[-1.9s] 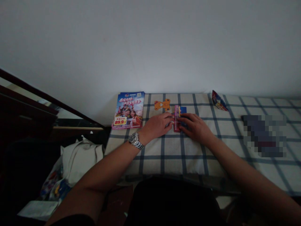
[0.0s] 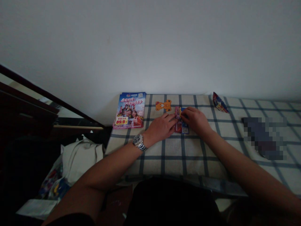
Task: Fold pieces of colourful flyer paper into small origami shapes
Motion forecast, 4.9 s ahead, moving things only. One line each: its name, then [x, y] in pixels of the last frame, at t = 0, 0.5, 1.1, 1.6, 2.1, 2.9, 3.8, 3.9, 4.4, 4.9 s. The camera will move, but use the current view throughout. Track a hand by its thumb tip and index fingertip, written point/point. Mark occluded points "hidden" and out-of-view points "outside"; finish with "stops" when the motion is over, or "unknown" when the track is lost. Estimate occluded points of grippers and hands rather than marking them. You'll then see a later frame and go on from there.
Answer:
right hand: [182, 115]/[182, 118] [182, 109]/[181, 111] [182, 106]/[182, 107] [182, 109]/[181, 110] [182, 111]/[181, 111] [182, 107]/[182, 109] [182, 109]/[182, 110] [182, 110]/[182, 111] [182, 115]/[181, 114] [183, 121]/[181, 118]

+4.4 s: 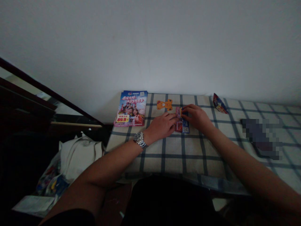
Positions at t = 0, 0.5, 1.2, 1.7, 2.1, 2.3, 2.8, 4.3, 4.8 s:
right hand: [183, 115]/[181, 114] [183, 120]/[181, 118] [182, 130]/[180, 122] [184, 128]/[181, 122] [183, 118]/[183, 119] [183, 115]/[183, 116] [183, 107]/[182, 109] [181, 117]/[177, 114] [181, 118]/[177, 114]

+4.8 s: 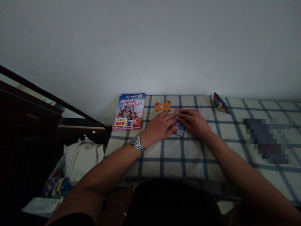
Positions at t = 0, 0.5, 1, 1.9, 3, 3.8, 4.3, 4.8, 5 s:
partly folded colourful flyer: [178, 121] [174, 118] [173, 118] [174, 117] [174, 115] [175, 117] stops
left hand: [177, 127]/[177, 121] [174, 124]/[175, 116] [173, 128]/[175, 116] [172, 123]/[174, 116] [168, 120]/[170, 116] [166, 114]/[166, 111] [165, 116]/[167, 109] [172, 124]/[175, 120] [173, 128]/[176, 124]
right hand: [181, 120]/[177, 116] [179, 123]/[176, 118] [179, 126]/[176, 120] [180, 124]/[176, 120] [184, 120]/[179, 118] [187, 116]/[185, 114] [183, 118]/[183, 112] [182, 119]/[180, 110] [182, 119]/[180, 111]

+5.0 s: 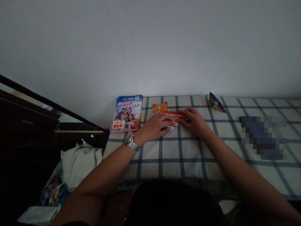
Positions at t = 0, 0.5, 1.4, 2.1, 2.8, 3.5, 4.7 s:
left hand: [171, 129]/[174, 125] [170, 126]/[172, 121] [171, 130]/[171, 126] [172, 127]/[174, 119] [174, 127]/[174, 119] [172, 130]/[176, 119] [169, 126]/[171, 120]
right hand: [180, 120]/[178, 111] [180, 121]/[178, 117] [179, 124]/[173, 118] [177, 125]/[172, 118] [176, 126]/[171, 121] [176, 128]/[172, 123] [177, 127]/[174, 122]

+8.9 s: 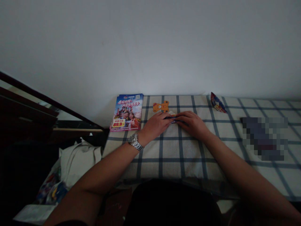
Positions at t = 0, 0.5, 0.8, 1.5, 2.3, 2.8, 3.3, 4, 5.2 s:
left hand: [171, 123]/[174, 121] [173, 125]/[175, 121] [172, 125]/[175, 121] [173, 127]/[174, 121] [173, 127]/[174, 122] [172, 125]/[174, 121] [172, 126]/[174, 121] [173, 128]/[176, 123] [174, 129]/[177, 122]

